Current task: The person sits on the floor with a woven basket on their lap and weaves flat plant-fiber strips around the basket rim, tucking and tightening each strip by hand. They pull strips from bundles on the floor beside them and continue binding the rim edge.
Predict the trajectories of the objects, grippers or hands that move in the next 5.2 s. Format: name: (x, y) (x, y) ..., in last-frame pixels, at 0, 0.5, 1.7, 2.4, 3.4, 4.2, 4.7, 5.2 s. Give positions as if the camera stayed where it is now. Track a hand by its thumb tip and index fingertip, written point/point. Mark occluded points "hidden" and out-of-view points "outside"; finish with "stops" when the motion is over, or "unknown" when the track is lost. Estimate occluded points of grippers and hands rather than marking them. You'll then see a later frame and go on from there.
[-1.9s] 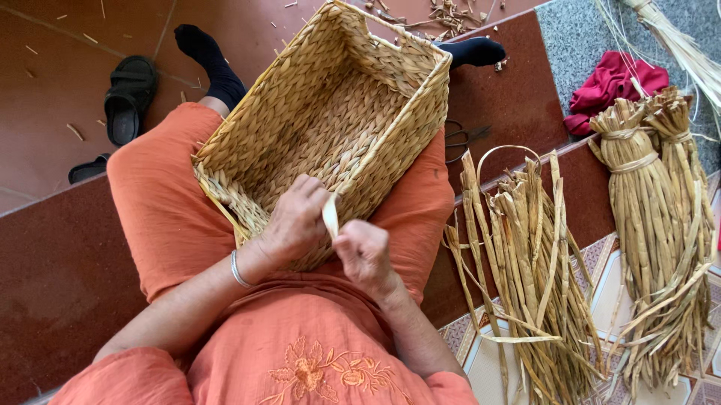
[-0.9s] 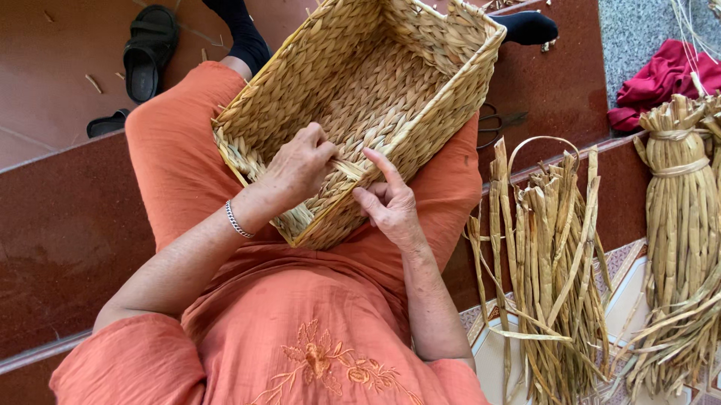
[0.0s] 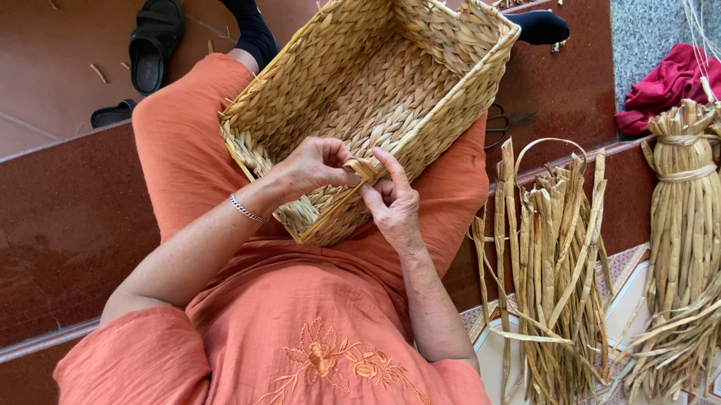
short pale fiber strip: (363, 168) (361, 171) (364, 200) (366, 196) (357, 177) (359, 175) (359, 179) (358, 172)
left hand: (356, 180)/(350, 169) (348, 176)/(355, 169) (352, 190)/(362, 176) (363, 196)/(361, 185) (351, 169)/(338, 186) (346, 173)/(351, 165) (350, 172)/(357, 163) (352, 171)/(358, 160)
right hand: (365, 188)/(378, 149) (364, 188)/(382, 175) (372, 217)/(378, 219) (359, 211)/(368, 223) (369, 183)/(366, 178) (359, 191)/(365, 161) (360, 190)/(366, 164) (360, 185)/(366, 158)

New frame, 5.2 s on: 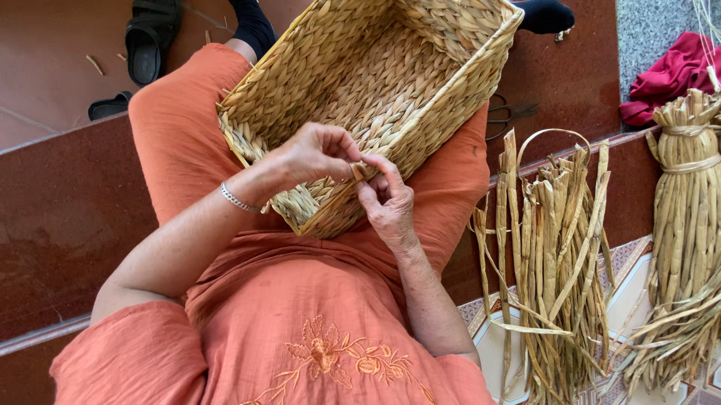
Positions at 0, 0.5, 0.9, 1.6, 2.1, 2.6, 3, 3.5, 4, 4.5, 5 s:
woven rectangular basket: (367, 101) (366, 106) (367, 111) (365, 111) (360, 108) (353, 111) (354, 97) (389, 76) (381, 74) (394, 83) (399, 93)
short pale fiber strip: (358, 171) (357, 175) (358, 181) (360, 196) hidden hidden hidden (332, 153) (344, 143) hidden hidden
bent fiber strip with orange tip: (489, 320) (489, 320) (489, 320) (489, 320) (489, 320) (489, 320) (489, 320) (489, 320) (489, 320) (490, 283) (489, 274)
left hand: (352, 170)/(358, 159) (351, 177)/(353, 169) (352, 183)/(355, 177) (355, 191)/(352, 187) (360, 195)/(348, 191) (346, 190)/(336, 189) (332, 180)/(327, 168) (345, 122)/(342, 120) (356, 118)/(348, 120) (389, 142)/(395, 121) (380, 169)/(396, 132)
right hand: (360, 184)/(366, 158) (358, 189)/(379, 169) (358, 195)/(366, 188) (359, 212)/(362, 212) (358, 212)/(357, 211) (335, 219)/(342, 224) (328, 225)/(358, 206) (344, 194)/(397, 153) (430, 229)/(433, 226) (481, 262)/(484, 263) (481, 253)/(479, 252)

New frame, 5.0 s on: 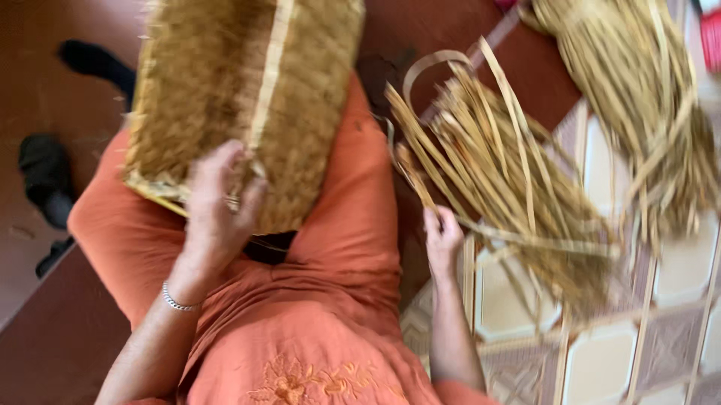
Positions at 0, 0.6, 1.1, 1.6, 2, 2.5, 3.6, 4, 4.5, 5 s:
woven rectangular basket: (242, 107) (247, 80) (233, 81) (242, 109) stops
bent fiber strip with orange tip: (451, 219) (414, 193) (352, 220) (341, 238) (339, 217) (347, 222) (416, 218) (421, 208) (428, 209) (431, 251)
pair of thin fiber strands: hidden (185, 223) (185, 223) (198, 224) (215, 233) (223, 251) (195, 309) (193, 299) (205, 269) (205, 269)
left hand: (258, 185)/(239, 146) (291, 201)/(280, 170) (292, 221)/(267, 201) (239, 238)/(205, 218) (234, 240)/(223, 234) (247, 275)/(232, 253) (201, 387)/(192, 391) (186, 362)/(167, 346) (313, 269)/(312, 256) (316, 260)/(315, 250)
right hand: (427, 206)/(427, 205) (404, 179)/(405, 178) (343, 211)/(345, 211) (321, 241)/(324, 241) (337, 214)/(337, 214) (335, 205)/(333, 206) (391, 185)/(394, 174) (393, 166)/(406, 156) (398, 181)/(398, 177) (438, 152)/(444, 152)

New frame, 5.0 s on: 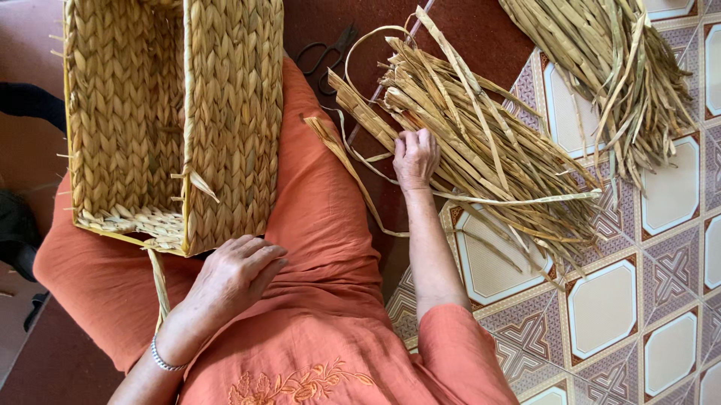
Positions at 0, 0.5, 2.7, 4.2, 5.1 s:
long thick fiber strip: (415, 133) (329, 184) hidden (208, 223) (187, 182)
dark metal scissors: (327, 58) (327, 58) hidden (329, 37) (398, 185)
left hand: (282, 262)/(279, 253) (271, 179)/(269, 157) unknown
right hand: (393, 129)/(399, 127) (340, 183)/(343, 180) (409, 260)/(412, 258) (313, 28)/(327, 30) (420, 175)/(383, 164)

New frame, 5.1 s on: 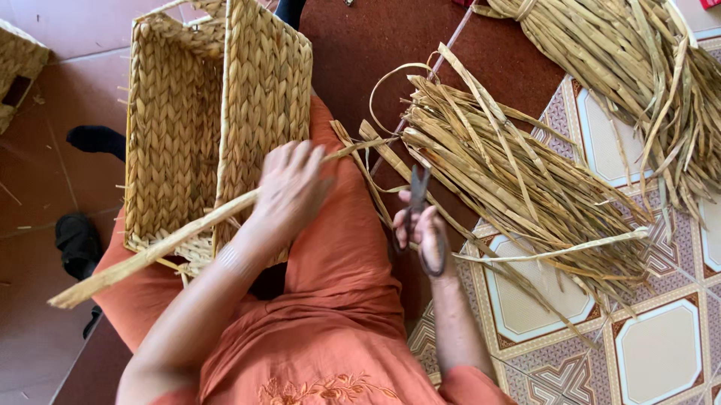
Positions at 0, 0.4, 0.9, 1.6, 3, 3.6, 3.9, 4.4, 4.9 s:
long thick fiber strip: (220, 214) (221, 215) (233, 223) (218, 222) (285, 235) (277, 269) (235, 279) (221, 296) (222, 311)
dark metal scissors: (418, 216) (411, 230) (426, 231) (428, 225) (386, 245) stops
left hand: (328, 176)/(321, 148) (334, 168)/(326, 169) (333, 210)/(329, 199) (335, 209)/(332, 198) (272, 225)/(275, 212) (285, 253)/(268, 237) (224, 250)/(187, 238) (182, 258)/(148, 254) (161, 275)/(149, 273)
right hand: (439, 207)/(404, 194) (410, 226)/(393, 208) (417, 232)/(409, 201) (413, 226)/(433, 208) (418, 267)/(408, 248) (222, 254)/(226, 242) (197, 233)/(199, 228) (178, 241)/(169, 236) (179, 260)/(169, 261)

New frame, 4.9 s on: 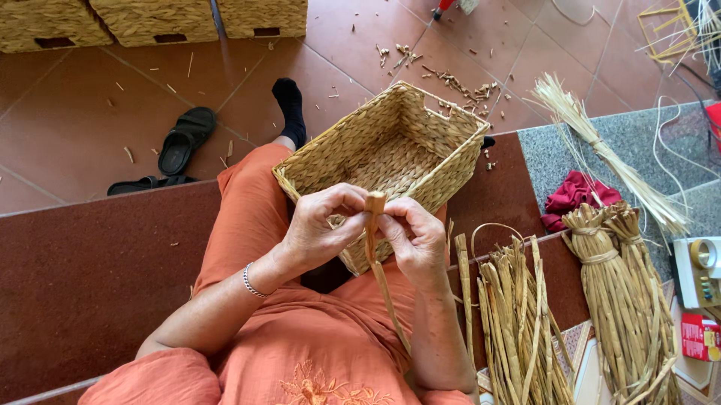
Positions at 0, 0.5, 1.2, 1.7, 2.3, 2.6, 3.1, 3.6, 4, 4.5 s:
long thick fiber strip: (376, 268) (368, 261) (368, 254) (345, 259) (380, 213) (377, 212) (383, 226) (376, 265) (362, 288) (354, 278)
left hand: (370, 216)/(367, 209) (372, 211)/(370, 201) (374, 219)/(377, 209) (380, 224)/(376, 212) (371, 215)/(376, 208) (375, 222)/(374, 214) (375, 233)/(372, 227) (372, 235)/(367, 230) (369, 225)/(369, 220) (367, 217)/(370, 208)
right hand: (381, 217)/(377, 212) (385, 216)/(390, 207) (383, 221)/(392, 209) (394, 220)/(394, 212) (389, 214)/(398, 205) (386, 218)/(393, 209) (391, 228)/(393, 226) (390, 229)/(384, 229) (395, 225)/(390, 225) (387, 223)/(384, 223)

